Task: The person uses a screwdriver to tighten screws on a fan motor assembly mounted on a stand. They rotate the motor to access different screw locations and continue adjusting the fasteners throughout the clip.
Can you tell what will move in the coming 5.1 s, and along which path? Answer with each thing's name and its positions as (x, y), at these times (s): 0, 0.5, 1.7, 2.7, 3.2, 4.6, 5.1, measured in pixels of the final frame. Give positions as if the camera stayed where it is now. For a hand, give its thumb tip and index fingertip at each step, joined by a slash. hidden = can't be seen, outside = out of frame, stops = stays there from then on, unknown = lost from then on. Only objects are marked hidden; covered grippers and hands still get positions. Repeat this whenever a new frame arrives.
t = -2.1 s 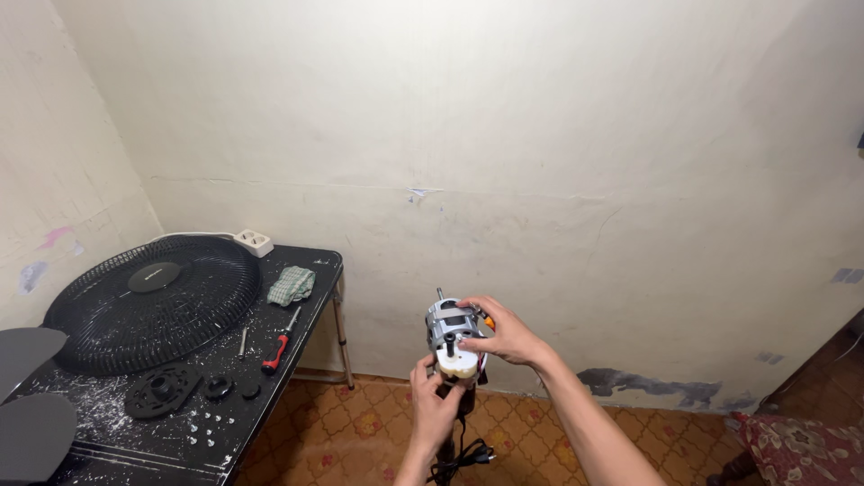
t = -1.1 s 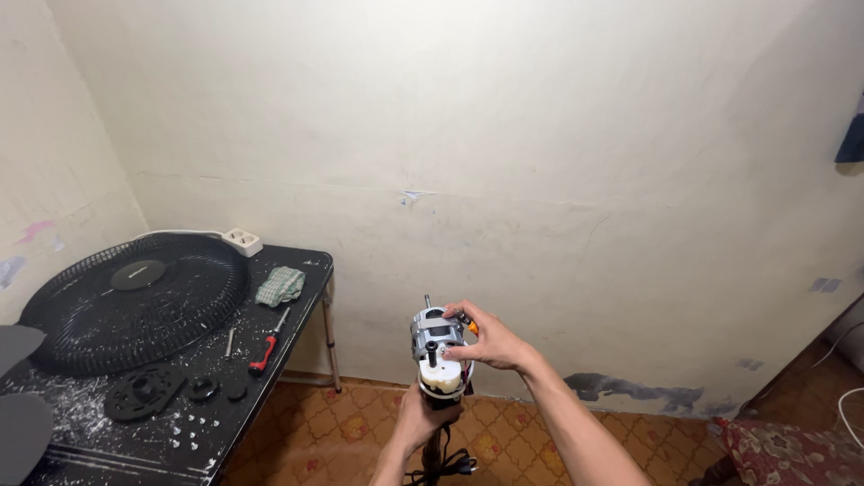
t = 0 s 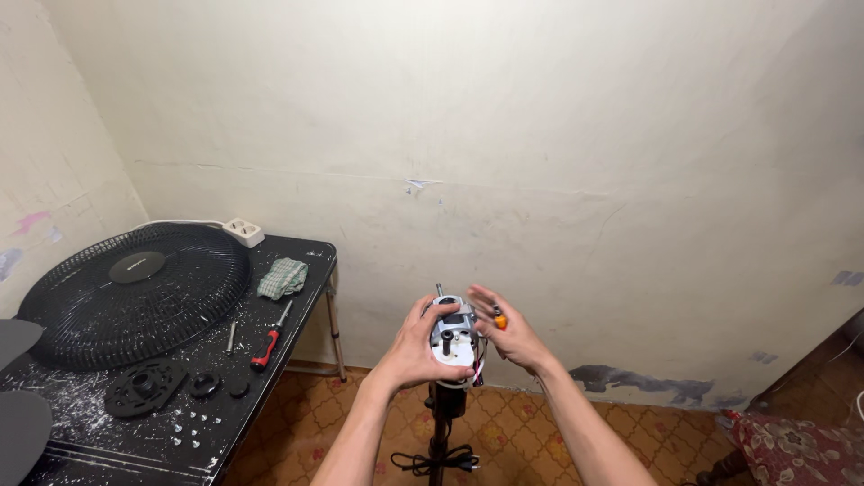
small orange and red screwdriver: (499, 320) (503, 405) (495, 400) (503, 399) (493, 400) (531, 377) (481, 380)
right hand: (476, 323)/(476, 285) (482, 387)/(478, 383) (474, 379)/(466, 370) (486, 360)/(474, 375) (475, 365)/(462, 383) (515, 375)/(517, 382) (455, 401)/(464, 356)

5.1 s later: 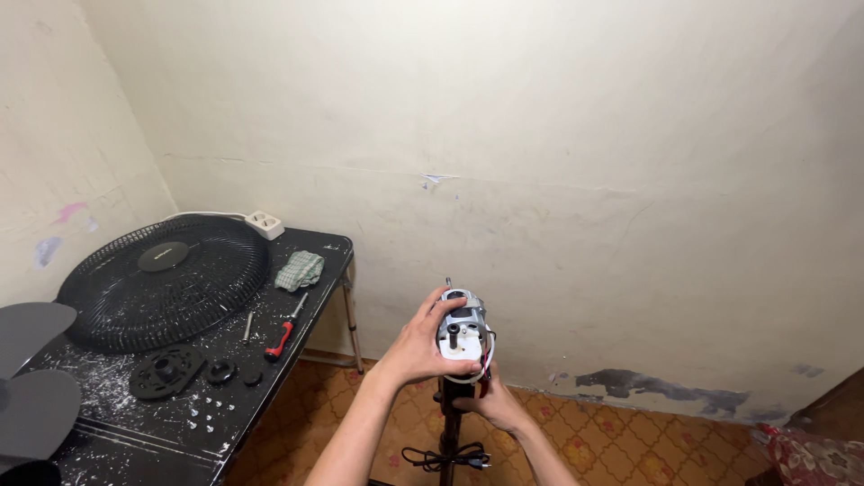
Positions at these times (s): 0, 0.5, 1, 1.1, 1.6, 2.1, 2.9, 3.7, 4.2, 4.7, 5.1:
small orange and red screwdriver: (487, 382) (527, 375) (485, 372) (483, 370) (481, 375) (485, 373) (485, 376) (477, 372) (488, 373) (489, 366) (482, 366)
right hand: (460, 401)/(471, 357) (525, 387)/(527, 360) (482, 381)/(490, 361) (479, 380)/(486, 359) (477, 385)/(483, 364) (481, 388)/(493, 366) (477, 381)/(492, 377) (477, 398)/(498, 355) (490, 388)/(495, 366) (491, 381)/(502, 377) (494, 393)/(498, 368)

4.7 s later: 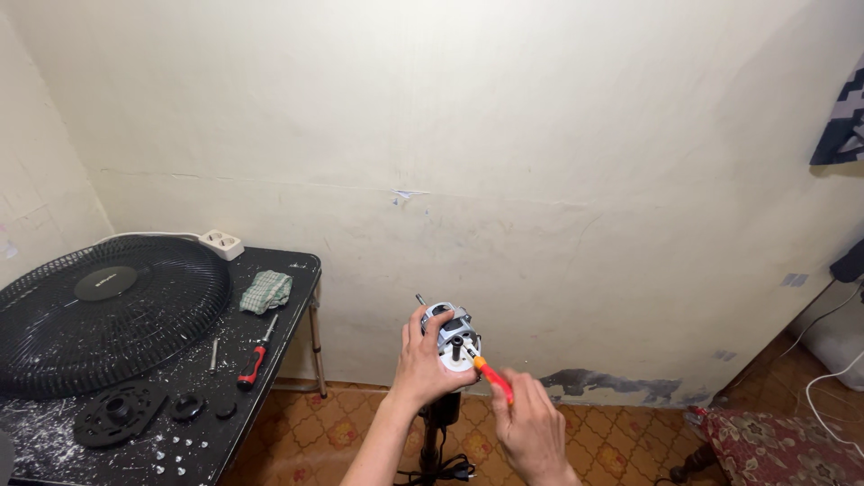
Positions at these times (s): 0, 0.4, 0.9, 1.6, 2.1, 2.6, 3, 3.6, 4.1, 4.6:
small orange and red screwdriver: (490, 374) (485, 374) (482, 374) (483, 376) (486, 368) (479, 367) (490, 365) (476, 362) (489, 374) (477, 367)
right hand: (494, 388)/(503, 383) (499, 400)/(501, 374) (500, 404)/(495, 377) (489, 395)/(493, 371) (483, 369)/(484, 362) (494, 392)/(481, 357) (482, 363)/(485, 365) (500, 380)/(487, 351) (484, 375)/(492, 362) (489, 386)/(486, 364)

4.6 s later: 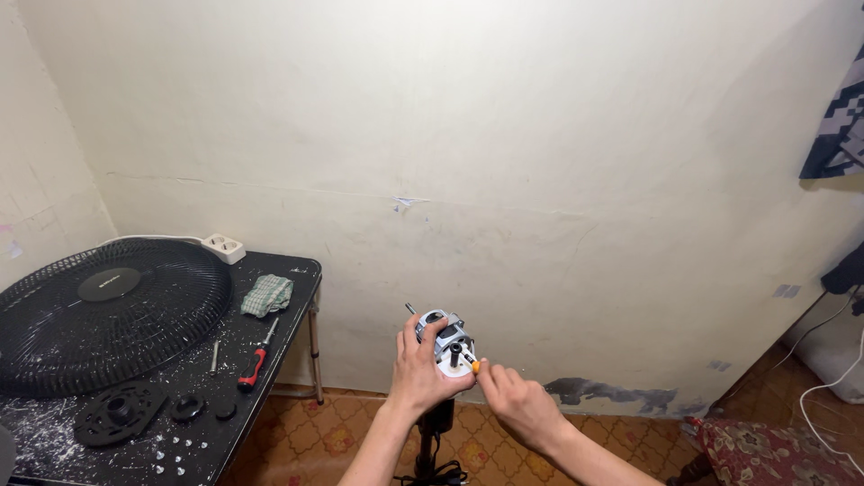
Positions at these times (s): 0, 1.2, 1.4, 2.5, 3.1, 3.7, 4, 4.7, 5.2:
fan motor on black stand: (447, 343) (445, 342) (447, 342) (447, 353) (457, 335) (411, 354) (402, 362) (415, 363) (409, 372)
small orange and red screwdriver: (478, 369) (487, 375) (489, 378) (479, 318) (503, 324) (449, 345) (442, 354) (398, 415) (216, 452)
left hand: (473, 373)/(441, 319) (475, 375)/(442, 320) (471, 377)/(444, 319) (469, 405)/(420, 377) (455, 398)/(443, 350) (394, 424)/(372, 375) (377, 426)/(351, 387) (396, 445)/(391, 426) (227, 473)/(216, 470)
right hand: (489, 387)/(486, 365) (484, 370)/(485, 359) (497, 388)/(490, 373) (461, 361)/(454, 314) (454, 335)/(490, 319) (402, 363)/(443, 333) (411, 364)/(439, 342) (394, 425)/(368, 405) (401, 385)/(417, 333)

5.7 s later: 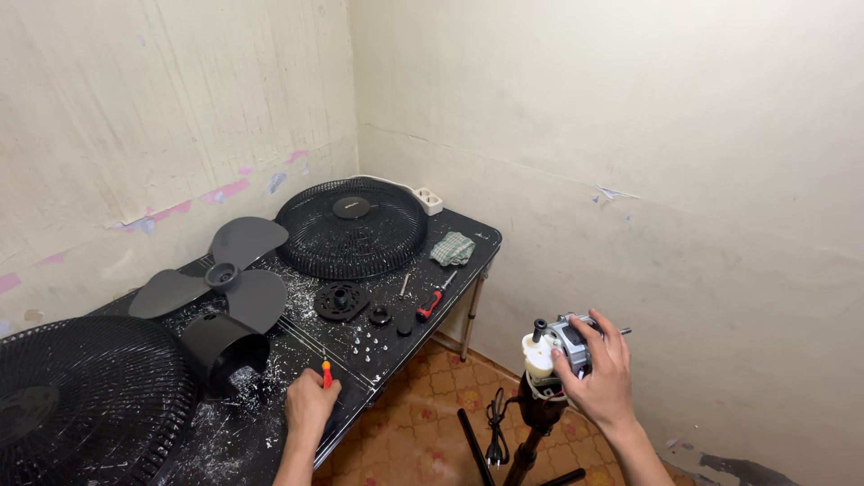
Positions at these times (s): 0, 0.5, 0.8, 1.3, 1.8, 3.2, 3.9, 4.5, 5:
long red and black screwdriver: (435, 300) (435, 300) (435, 300) (436, 286) (474, 362) (487, 365) (488, 364) (490, 359) (500, 358)
left hand: (339, 382)/(318, 381) (413, 328)/(402, 322) (435, 315)/(414, 306) (431, 301)/(422, 292) (454, 371)/(454, 365) (470, 376)/(469, 367) (471, 375)/(472, 365) (474, 371)/(470, 360) (498, 366)/(500, 347)
right hand: (556, 354)/(573, 320) (557, 355)/(576, 323) (568, 358)/(591, 328) (566, 355)/(590, 325) (563, 343)/(588, 317) (565, 344)/(590, 320) stops

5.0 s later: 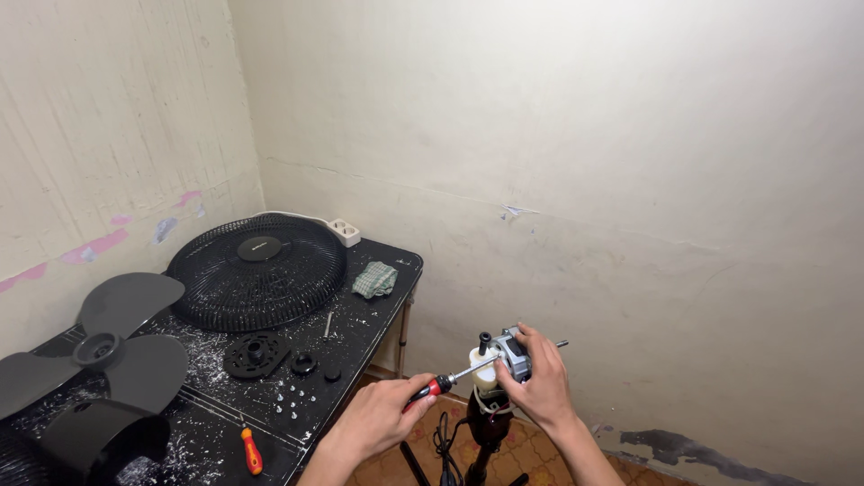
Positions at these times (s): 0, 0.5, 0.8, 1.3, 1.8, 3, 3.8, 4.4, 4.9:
fan motor on black stand: (506, 358) (513, 359) (518, 358) (525, 350) (525, 350) (484, 365) (505, 364) (516, 370) (517, 369)
long red and black screwdriver: (432, 387) (440, 379) (440, 369) (441, 368) (427, 381) (529, 421) (540, 375) (578, 417) (594, 434)
left hand: (431, 398)/(431, 377) (441, 390)/(431, 384) (429, 379)/(439, 349) (439, 383)/(431, 358) (423, 380)/(408, 365) (453, 410)/(461, 361) (507, 422)/(490, 382) (519, 427)/(506, 387) (529, 425)/(505, 392)
right hand: (498, 362)/(518, 334) (507, 366)/(512, 337) (509, 367)/(515, 338) (479, 383)/(475, 354) (457, 384)/(450, 356) (531, 437)/(515, 429) (540, 357)/(522, 370) (568, 409)/(566, 412) (596, 443)/(587, 442)

